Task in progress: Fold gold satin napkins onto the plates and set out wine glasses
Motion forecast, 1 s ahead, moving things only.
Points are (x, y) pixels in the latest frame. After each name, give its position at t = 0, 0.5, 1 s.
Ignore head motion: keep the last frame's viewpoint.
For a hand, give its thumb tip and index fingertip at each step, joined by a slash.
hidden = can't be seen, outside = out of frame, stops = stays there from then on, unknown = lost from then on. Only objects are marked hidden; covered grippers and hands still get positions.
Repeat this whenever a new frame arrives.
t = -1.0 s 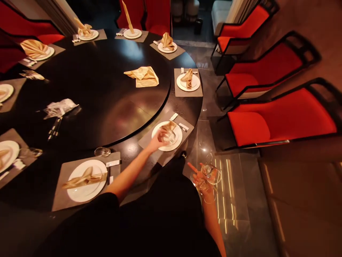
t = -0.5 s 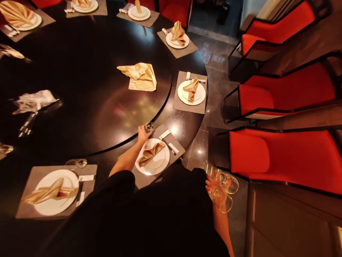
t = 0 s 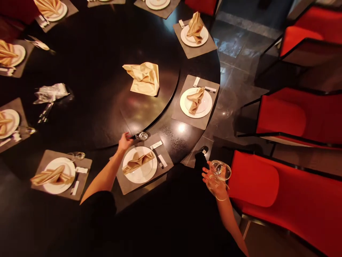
clear wine glass: hidden (227, 116) (212, 69)
bunch of clear wine glasses: (220, 178) (242, 131) (237, 83)
left hand: (133, 140)/(128, 134) (226, 125)/(217, 112) (215, 72)/(209, 66)
right hand: (222, 165)/(208, 162) (235, 111)/(224, 118) (226, 73)/(221, 79)

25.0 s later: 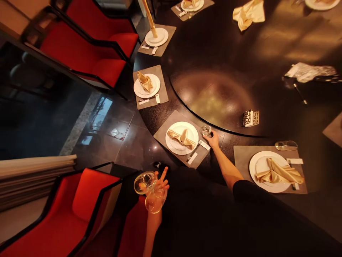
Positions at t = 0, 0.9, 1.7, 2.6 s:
clear wine glass: (144, 183) (115, 146) (141, 88) (145, 75)
clear wine glass: (155, 200) (111, 162) hidden (84, 62)
left hand: (144, 180)/(156, 172) (111, 145)/(119, 144) unknown
right hand: (203, 134)/(209, 131) (166, 127)/(174, 118) (131, 88)/(140, 87) (145, 73)/(152, 76)

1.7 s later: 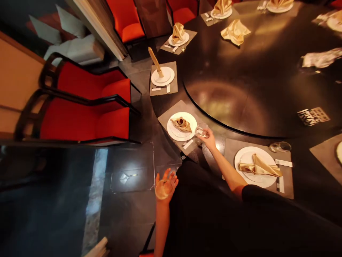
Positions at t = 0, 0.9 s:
clear wine glass: (201, 132) (195, 117)
right hand: (198, 138)/(202, 132) (201, 116)/(209, 115)

